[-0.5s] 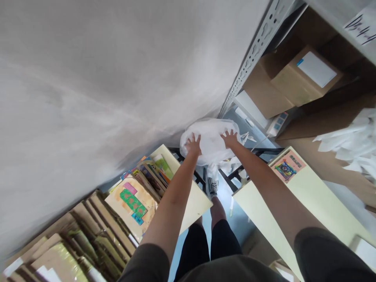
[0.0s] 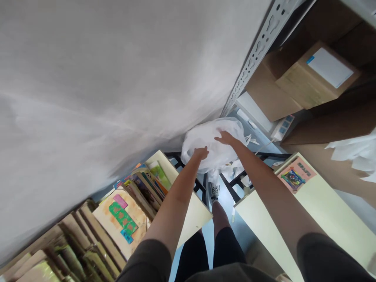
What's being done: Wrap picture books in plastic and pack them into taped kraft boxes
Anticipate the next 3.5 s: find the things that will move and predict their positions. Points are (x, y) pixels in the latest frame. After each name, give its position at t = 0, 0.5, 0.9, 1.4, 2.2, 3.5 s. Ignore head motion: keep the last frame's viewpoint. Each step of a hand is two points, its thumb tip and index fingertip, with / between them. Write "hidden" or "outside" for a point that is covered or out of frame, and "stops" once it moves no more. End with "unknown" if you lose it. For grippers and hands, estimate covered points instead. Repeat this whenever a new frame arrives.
large white plastic bag: (213, 143) (213, 139) (207, 139) (211, 152) (215, 145) (215, 145)
translucent plastic wrap strip: hidden hidden hidden hidden (219, 179) (330, 243)
left hand: (208, 151)/(207, 146) (201, 146)/(204, 135) (191, 142)/(191, 127) (194, 151)/(191, 134) (196, 174)/(181, 147) outside
right hand: (213, 138)/(215, 131) (213, 133)/(216, 126) (214, 137)/(211, 128) (218, 138)/(213, 138) outside/(321, 209) outside

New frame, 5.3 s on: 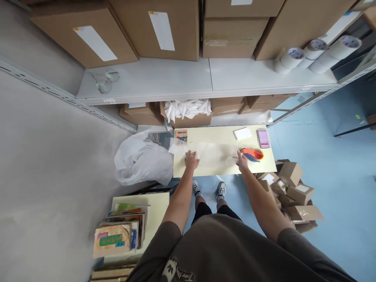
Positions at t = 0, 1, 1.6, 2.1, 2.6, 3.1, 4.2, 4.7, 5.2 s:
translucent plastic wrap strip: (206, 154) (212, 157) (212, 156) (202, 156) (203, 157) (203, 157) (209, 156) (212, 155) (214, 155)
small orange picture book: (181, 137) (181, 137) (181, 137) (181, 137) (175, 138) (178, 148) (184, 156) (188, 156) (199, 156)
left hand: (202, 159)/(198, 153) (202, 166)/(195, 158) (206, 164)/(200, 158) (189, 161)/(183, 152) unknown

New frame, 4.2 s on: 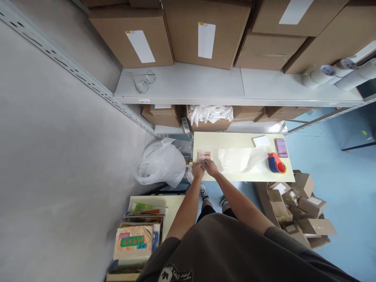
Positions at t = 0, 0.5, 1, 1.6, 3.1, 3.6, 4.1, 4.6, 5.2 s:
translucent plastic wrap strip: (232, 161) (236, 160) (236, 160) (232, 157) (234, 152) (225, 155) (232, 154) (202, 142) (205, 144)
small orange picture book: (204, 158) (209, 158) (219, 160) (214, 160) (227, 153) (222, 155) (231, 154) (202, 142) (205, 144)
right hand: (206, 166)/(202, 161) (209, 163)/(208, 158) (229, 160)/(228, 157) (221, 159)/(219, 156) (239, 155)/(236, 154) (227, 155)/(224, 155) (240, 156)/(236, 155) (209, 143)/(207, 142) (218, 157)/(216, 149)

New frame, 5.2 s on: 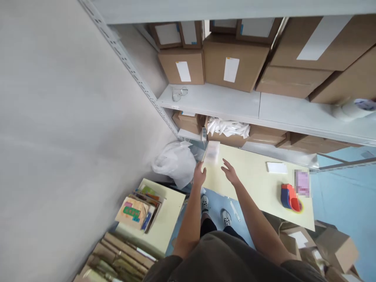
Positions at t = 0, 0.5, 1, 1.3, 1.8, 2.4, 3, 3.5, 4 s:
kraft cardboard box: hidden outside outside outside outside (120, 281) (233, 183) (234, 176) (237, 169)
left hand: (205, 169)/(204, 162) (184, 210)/(180, 201) outside outside outside outside (212, 197)/(208, 184) (222, 181)/(221, 175) (229, 172)/(226, 172)
right hand: (221, 167)/(222, 160) (212, 195)/(209, 180) outside outside outside (157, 277)/(153, 256) (258, 203)/(256, 191) (249, 192)/(250, 186) (231, 194)/(233, 180)

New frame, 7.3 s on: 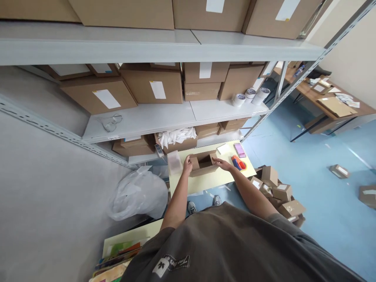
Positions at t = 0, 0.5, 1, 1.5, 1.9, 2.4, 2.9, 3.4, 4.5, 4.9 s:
orange and blue tape dispenser: (239, 163) (239, 163) (239, 163) (239, 163) (239, 163) (239, 163) (238, 162) (234, 151) (224, 157) (224, 157)
kraft cardboard box: (203, 163) (204, 165) (204, 164) (205, 163) (210, 161) (210, 161) (210, 161) (211, 161) (212, 163) (216, 164)
left hand: (194, 161)/(193, 155) (193, 163)/(196, 161) (195, 163)/(195, 161) (196, 162)/(190, 158) (201, 159)/(195, 157) (200, 159)/(196, 158) (202, 159)/(195, 158) (202, 159)/(198, 158) (203, 159)/(198, 157) (209, 155)/(211, 161)
right hand: (215, 161)/(214, 159) (215, 161)/(218, 159) (214, 158)/(215, 159) (217, 157)/(217, 154) (222, 155)/(221, 153) (231, 153)/(230, 152) (235, 167)/(235, 164) (237, 157)/(237, 155) (231, 159)/(227, 160) (230, 159)/(226, 160)

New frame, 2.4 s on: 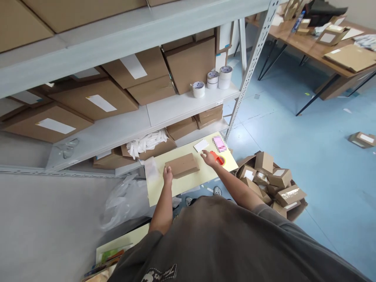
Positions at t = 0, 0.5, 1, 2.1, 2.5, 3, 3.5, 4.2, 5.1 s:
orange and blue tape dispenser: (217, 158) (216, 159) (206, 150) (188, 162) (188, 162) (184, 163) (182, 165) (183, 164) (178, 164)
kraft cardboard box: (182, 165) (182, 166) (182, 165) (183, 168) (181, 171) (178, 173) (177, 173) (178, 173) (184, 170)
left hand: (168, 166)/(166, 164) (171, 166)/(166, 165) (170, 166)/(168, 165) (170, 166)/(168, 164) (172, 163)/(176, 168) (161, 165)/(165, 165) (159, 166)/(165, 171) (162, 165)/(166, 167) (166, 167)/(169, 168)
right hand: (200, 155)/(201, 152) (211, 166)/(213, 162) (206, 157)/(208, 155) (187, 167)/(189, 166) (187, 167)/(189, 166) (182, 168)/(185, 166) (178, 169)/(183, 167) (180, 168)/(183, 166) (174, 167)/(180, 164)

